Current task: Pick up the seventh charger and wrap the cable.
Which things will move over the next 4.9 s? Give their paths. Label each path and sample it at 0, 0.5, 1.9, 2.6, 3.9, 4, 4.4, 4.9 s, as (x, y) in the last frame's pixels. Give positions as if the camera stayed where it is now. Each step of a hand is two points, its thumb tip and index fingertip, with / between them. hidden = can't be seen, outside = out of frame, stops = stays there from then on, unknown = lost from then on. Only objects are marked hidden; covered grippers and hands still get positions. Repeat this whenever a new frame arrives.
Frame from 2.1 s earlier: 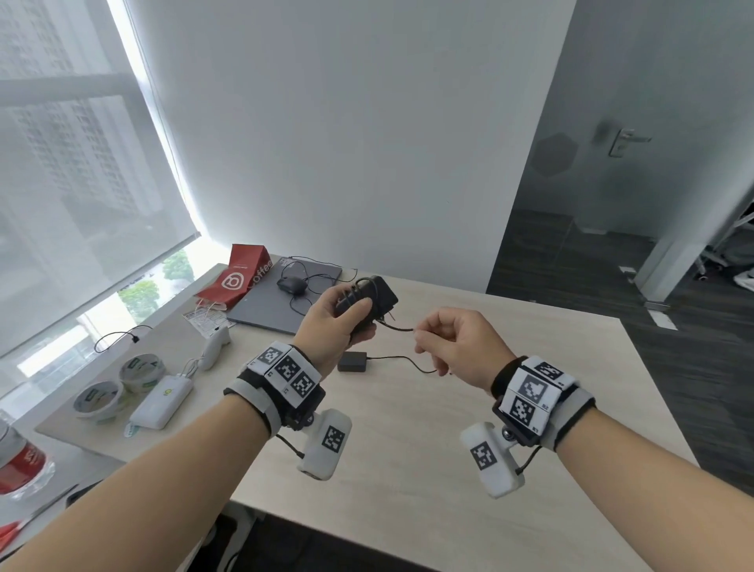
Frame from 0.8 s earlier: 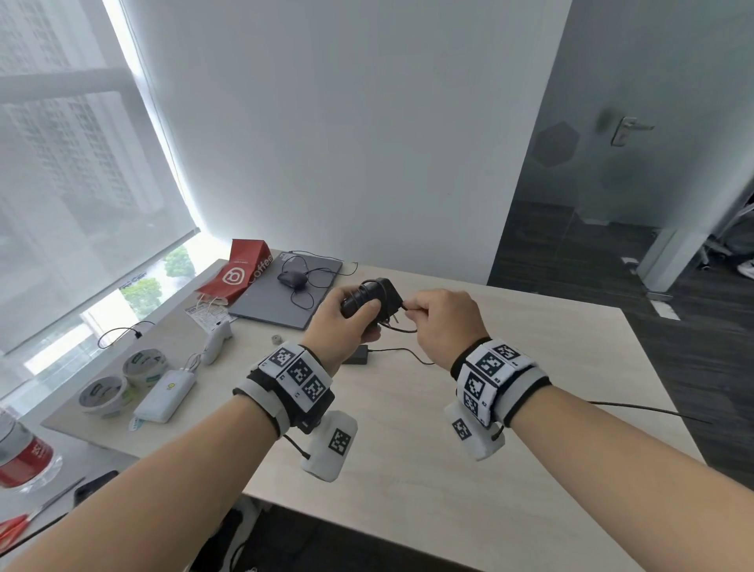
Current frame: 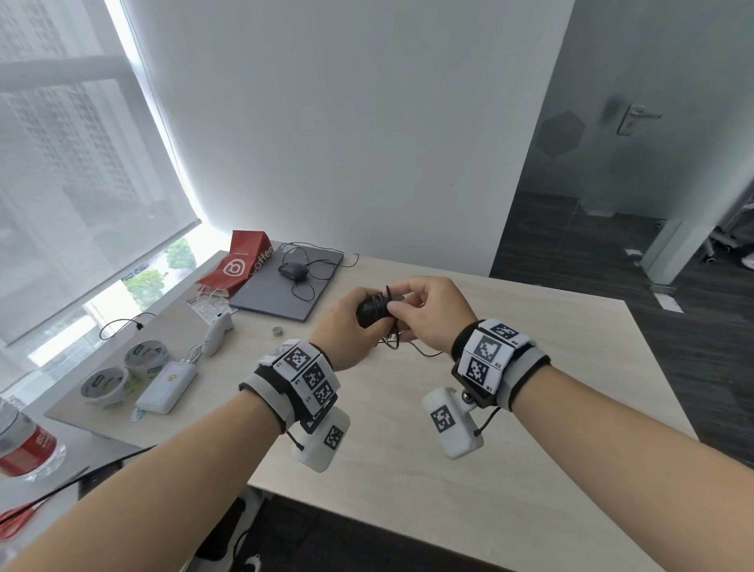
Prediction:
black charger with cable: (373, 309) (388, 347) (171, 542) (179, 495) (290, 402) (290, 401) (302, 420) (239, 439)
left hand: (390, 317)/(383, 297) (383, 356)/(387, 331) (191, 529)/(193, 515) (174, 490)/(182, 472) (303, 393)/(303, 377) (302, 398)/(305, 380) (301, 422)/(313, 392) (227, 445)/(240, 424)
right hand: (389, 307)/(382, 293) (386, 305)/(388, 305) (179, 527)/(169, 520) (184, 429)/(170, 445) (292, 392)/(292, 394) (290, 391)/(290, 396) (294, 372)/(307, 382) (253, 393)/(264, 404)

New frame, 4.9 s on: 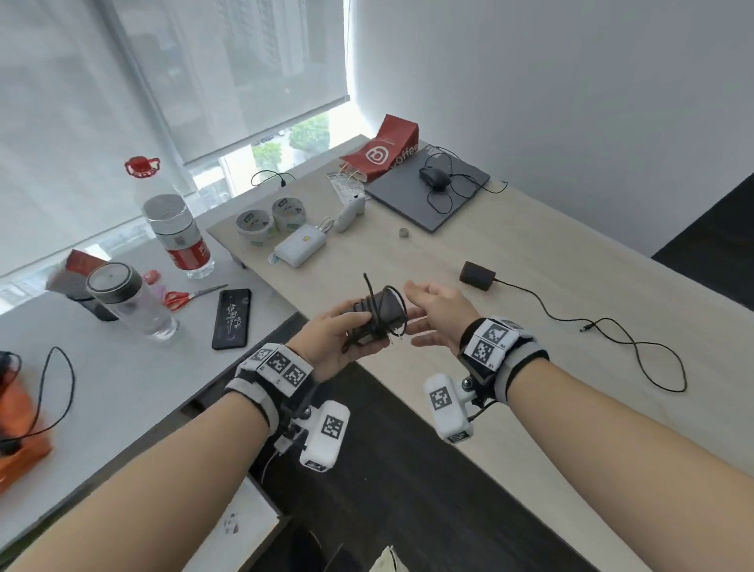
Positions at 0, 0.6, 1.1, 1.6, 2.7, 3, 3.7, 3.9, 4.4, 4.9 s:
black charger with cable: (378, 316) (243, 371) (289, 310) (313, 304) (419, 287) (411, 272) (410, 273) (413, 273) (400, 275) (393, 311)
left hand: (370, 316)/(380, 303) (232, 373)/(250, 364) (285, 312)/(295, 304) (318, 307)/(312, 291) (415, 292)/(421, 279) (414, 280)/(416, 270) (417, 285)/(410, 269) (421, 286)/(411, 261) (413, 287)/(409, 256) (385, 322)/(398, 290)
right hand: (404, 280)/(404, 294) (263, 351)/(265, 358) (334, 306)/(335, 299) (401, 278)/(416, 295) (430, 308)/(425, 303) (437, 306)/(442, 294) (448, 268)/(442, 253) (448, 266)/(431, 245) (424, 272)/(425, 272) (399, 290)/(400, 288)

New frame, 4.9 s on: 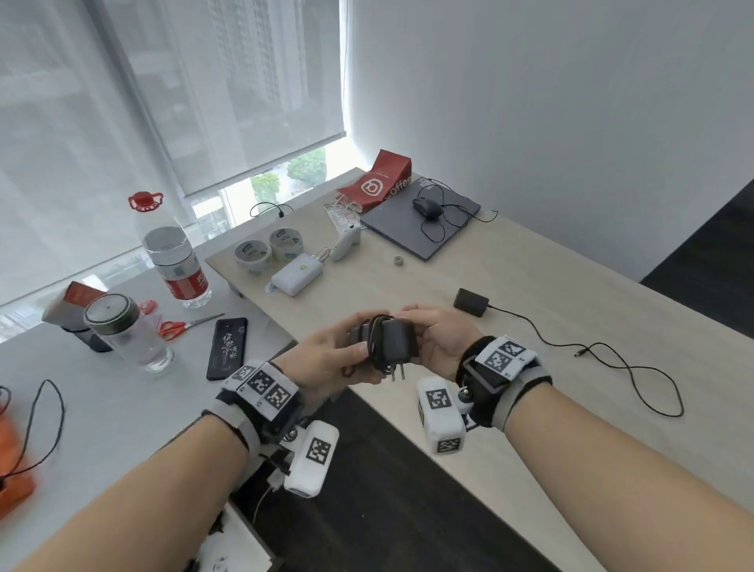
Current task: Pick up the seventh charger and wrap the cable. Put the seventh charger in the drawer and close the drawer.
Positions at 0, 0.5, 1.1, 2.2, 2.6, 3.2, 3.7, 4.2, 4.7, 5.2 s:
black charger with cable: (388, 341) (258, 375) (190, 561) (218, 533) hidden hidden hidden hidden hidden hidden
black charger with cable: (471, 302) (471, 302) (471, 302) (471, 302) (471, 302) (471, 302) (474, 310) (526, 295) (536, 263) (510, 257)
left hand: (379, 352)/(392, 320) (256, 390)/(264, 369) (194, 569)/(186, 561) (216, 530)/(203, 526) (261, 414)/(255, 404) (454, 332)/(450, 311) (469, 318)/(481, 291) (541, 304)/(535, 286) (539, 247)/(552, 244) (505, 248)/(514, 245)
right hand: (393, 320)/(394, 317) (279, 393)/(276, 394) (237, 527)/(243, 523) (245, 503)/(246, 499) (273, 420)/(275, 415) (494, 358)/(493, 353) (532, 348)/(531, 338) (553, 306)/(559, 284) (576, 247)/(564, 259) (488, 294)/(484, 308)

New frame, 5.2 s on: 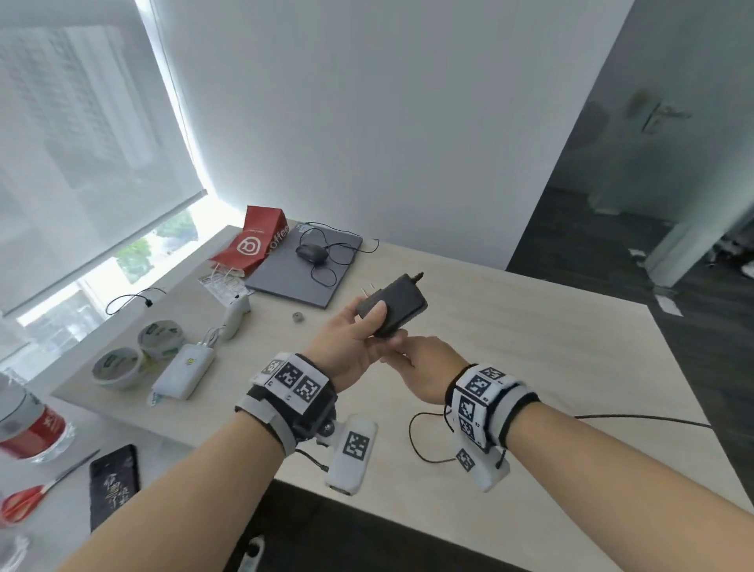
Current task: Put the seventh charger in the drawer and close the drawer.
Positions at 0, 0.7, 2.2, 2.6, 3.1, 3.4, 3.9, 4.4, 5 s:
black charger with cable: (394, 304) (409, 291) (371, 324) (385, 289) (333, 341) (258, 407) outside outside outside
left hand: (384, 305)/(392, 298) (411, 305)/(410, 287) (359, 329)/(365, 306) (387, 321)/(383, 293) (331, 361)/(311, 351) (260, 423)/(248, 402) outside outside outside
right hand: (383, 349)/(385, 360) (429, 312)/(427, 332) (399, 323)/(409, 340) (396, 305)/(398, 328) (355, 361)/(353, 369) (273, 400)/(284, 394) outside outside outside

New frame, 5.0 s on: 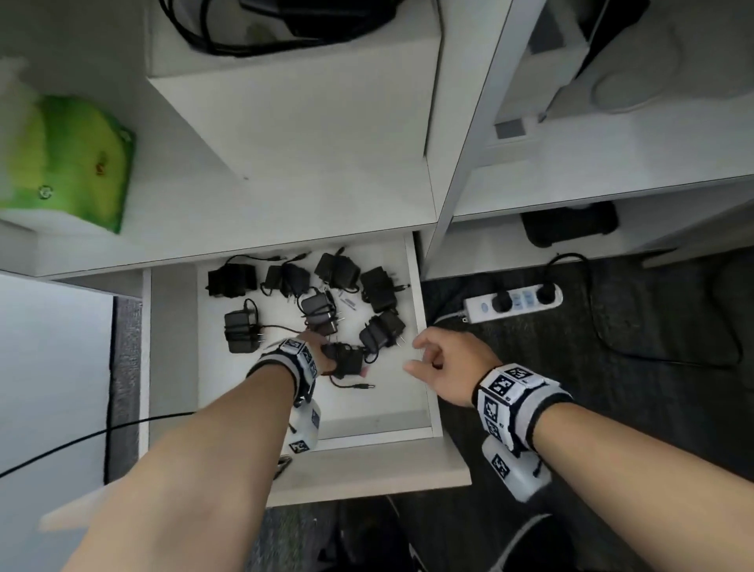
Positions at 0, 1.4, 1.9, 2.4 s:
black charger with cable: (345, 360) (316, 346) (316, 346) hidden
white drawer with wooden front: (295, 360) (265, 344) (268, 292) (279, 272)
left hand: (333, 360)/(330, 359) (318, 427)/(275, 426) (170, 283)/(206, 301) (199, 231)/(235, 258)
right hand: (404, 366)/(412, 348) (397, 431)/(411, 422) (383, 256)/(376, 296) (369, 235)/(375, 246)

